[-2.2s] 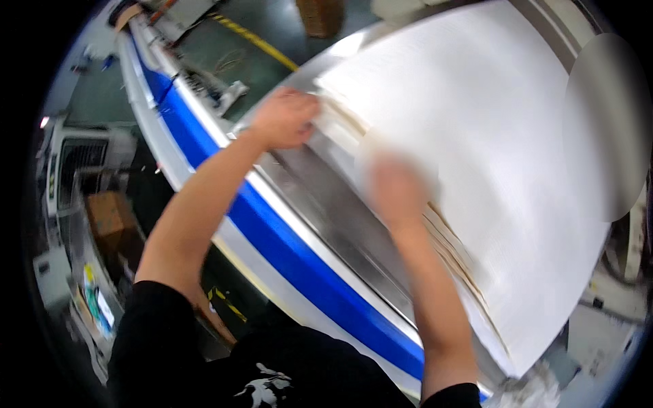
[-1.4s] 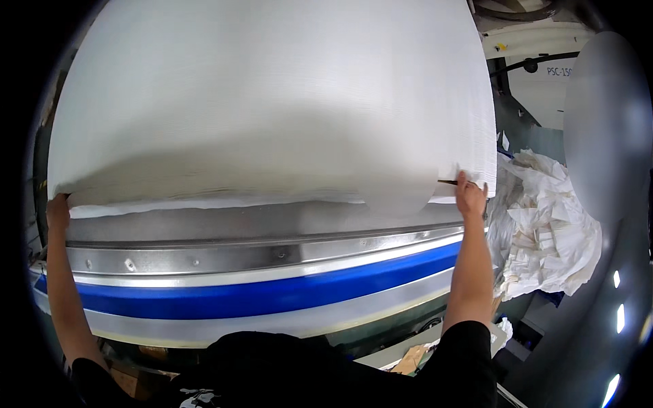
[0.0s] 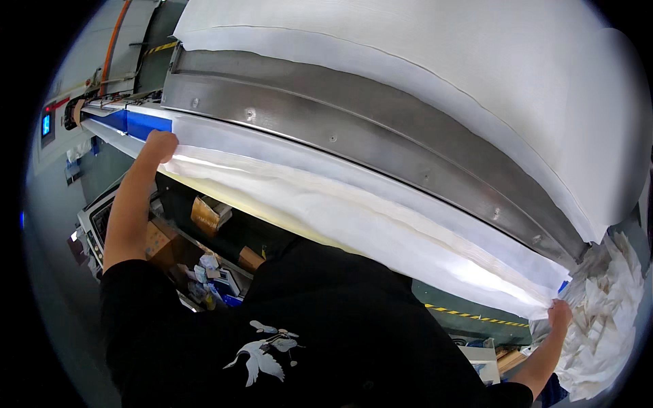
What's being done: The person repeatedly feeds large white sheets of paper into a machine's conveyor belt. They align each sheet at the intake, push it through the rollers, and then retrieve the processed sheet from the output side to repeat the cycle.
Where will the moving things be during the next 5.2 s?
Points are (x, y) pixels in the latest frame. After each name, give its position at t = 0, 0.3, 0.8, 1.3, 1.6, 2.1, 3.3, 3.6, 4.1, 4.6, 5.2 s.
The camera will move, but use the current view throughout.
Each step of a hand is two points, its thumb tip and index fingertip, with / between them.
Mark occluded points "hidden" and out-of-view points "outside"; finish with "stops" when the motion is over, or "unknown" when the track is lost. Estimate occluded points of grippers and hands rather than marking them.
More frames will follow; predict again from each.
folded white paper bundle: (362, 214) (335, 206) (353, 212) (97, 110) (97, 110) (97, 110) (97, 110) (97, 110) hidden hidden hidden
folded white paper bundle: hidden hidden hidden hidden hidden (273, 36) (267, 43) (337, 67) (434, 106) (426, 103) (376, 153)
left hand: (162, 153)/(169, 149) (168, 140)/(167, 139) (184, 110)/(184, 105) (207, 97)/(206, 86) (233, 63)/(228, 54) (236, 66)/(228, 52) (200, 55)/(196, 44) (189, 58)/(197, 37) (174, 50)/(178, 45) (176, 49)/(182, 45) (141, 101)/(150, 96)
right hand: (553, 309)/(554, 302) (547, 307)/(548, 308) (529, 299)/(534, 292) (513, 286)/(520, 284) (482, 217)/(486, 218) (223, 19)/(232, 15) (224, 32)/(241, 30) (470, 94)/(476, 109) (584, 206)/(579, 215) (586, 246)/(589, 236) (585, 298)/(588, 286)

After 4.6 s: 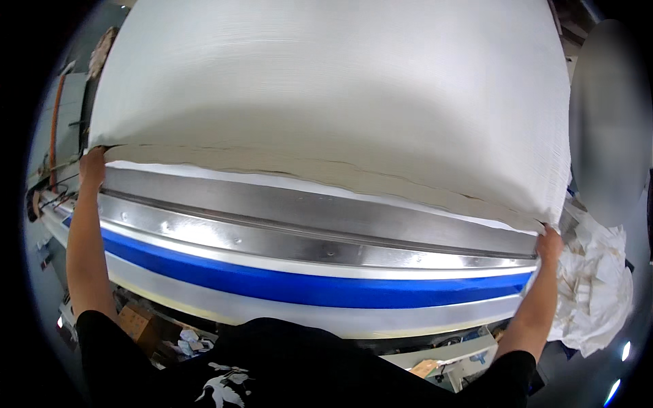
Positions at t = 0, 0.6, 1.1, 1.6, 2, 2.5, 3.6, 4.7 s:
folded white paper bundle: (316, 175) (244, 301) (275, 303) (222, 304) (298, 272) (265, 297) (131, 334) (146, 316)
left hand: (97, 156)/(102, 149) (82, 219)/(88, 211) (119, 255)/(120, 250) (104, 238)/(104, 237) (160, 214)/(160, 202) (337, 304)/(347, 301) (308, 364)/(307, 359) (320, 367)/(327, 361)
right hand: (542, 236)/(544, 223) (554, 284)/(555, 272) (517, 299)/(517, 297) (515, 298)/(515, 297) (495, 302)/(498, 298) (459, 320)/(461, 307) (185, 265)/(201, 282) (188, 244)/(186, 262)

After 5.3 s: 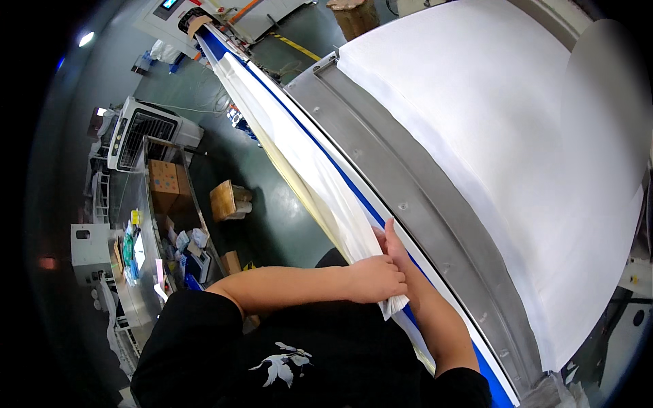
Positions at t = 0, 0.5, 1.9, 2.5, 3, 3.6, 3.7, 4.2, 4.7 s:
folded white paper bundle: (311, 173) (302, 161) (229, 22) (229, 22) (229, 22) hidden hidden hidden hidden
folded white paper bundle: hidden hidden (456, 177) (456, 177) (456, 177) (398, 110) (399, 113) (437, 176) (466, 228)
left hand: (387, 293)/(394, 290) (378, 264)/(383, 263) (373, 141)/(376, 135) (368, 114)/(369, 101) (361, 104)/(362, 87) (350, 73)/(351, 62) (345, 76)/(347, 66) (336, 75)/(354, 68) (327, 61)/(331, 62)
right hand: (392, 218)/(356, 225) (402, 236)/(373, 247) (406, 223)/(403, 226) (373, 63)/(379, 65) (376, 60)/(382, 64) (376, 59)/(382, 62) (371, 61)/(376, 64) (515, 246)/(513, 259) (553, 351)/(545, 359)

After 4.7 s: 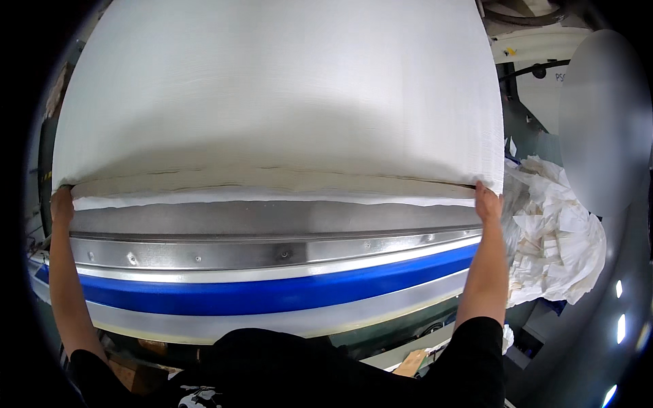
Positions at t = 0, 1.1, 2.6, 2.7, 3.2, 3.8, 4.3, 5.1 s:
folded white paper bundle: (276, 186) (242, 279) (178, 298) stops
folded white paper bundle: hidden hidden hidden hidden (171, 148) (171, 148) (155, 153) (174, 171)
left hand: (64, 195)/(67, 189) (70, 291)/(74, 280) (99, 229)/(90, 222) (100, 222)/(93, 215) (106, 216)/(97, 206) (106, 215)/(93, 204) (73, 192)/(63, 180) (73, 213)/(69, 192)
right hand: (479, 184)/(478, 191) (501, 254)/(497, 244) (408, 257)/(414, 255) (401, 255)/(405, 252) (109, 185)/(115, 177) (76, 157)/(81, 152) (78, 154)/(83, 149) (169, 173)/(189, 163)

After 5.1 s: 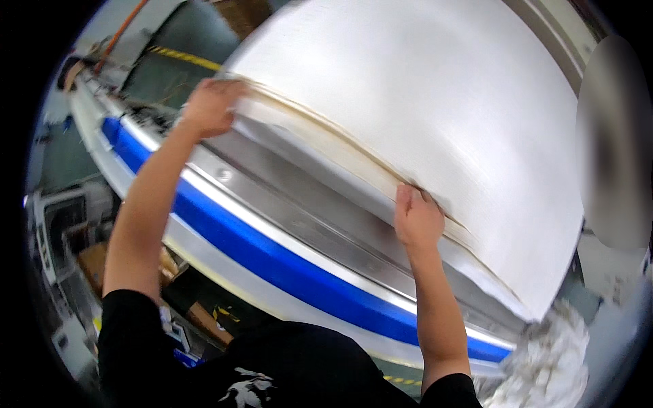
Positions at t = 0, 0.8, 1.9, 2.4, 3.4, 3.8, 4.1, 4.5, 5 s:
folded white paper bundle: (352, 168) (415, 243) (356, 300) (323, 291) (285, 271) stops
left hand: (229, 112)/(242, 89) (209, 81)/(213, 80) (159, 195)/(165, 190) (162, 180)/(158, 178) (240, 145)/(233, 131) (272, 149)/(272, 132) (280, 150)/(278, 131) (276, 148)/(273, 126) (254, 98)/(255, 78)
right hand: (404, 190)/(410, 191) (525, 319)/(525, 317) (506, 368)/(506, 364) (489, 367)/(489, 368) (463, 336)/(467, 337) (386, 203)/(391, 201) (293, 87)/(299, 85) (286, 69)/(292, 71) (290, 69)/(297, 69)

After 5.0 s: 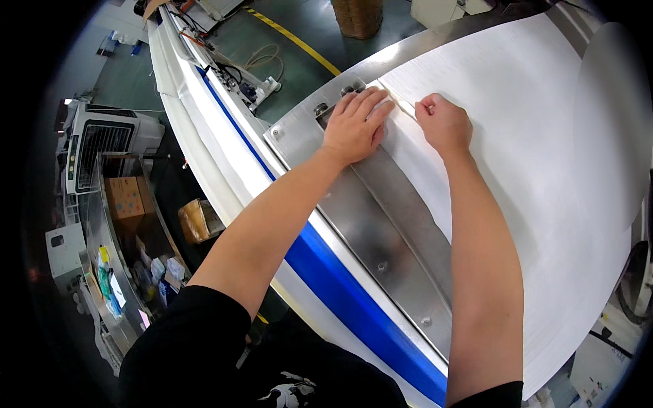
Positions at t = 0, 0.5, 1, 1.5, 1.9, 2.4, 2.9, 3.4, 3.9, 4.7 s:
folded white paper bundle: (434, 184) (439, 226) (474, 296) (470, 308) (496, 308) (393, 344) (358, 325) (366, 327) (382, 342) (338, 281)
left hand: (380, 123)/(391, 104) (348, 128)/(364, 109) (348, 89)/(355, 86) (324, 77)/(325, 77) (326, 71)/(340, 70) (225, 179)/(236, 176) (240, 165)/(235, 162) (312, 190)/(314, 178) (360, 222)/(361, 210) (388, 186)/(392, 168)
right hand: (422, 107)/(428, 109) (476, 258)/(477, 258) (525, 373)/(516, 377) (512, 396)/(516, 392) outside outside outside outside outside (481, 319)/(482, 316)

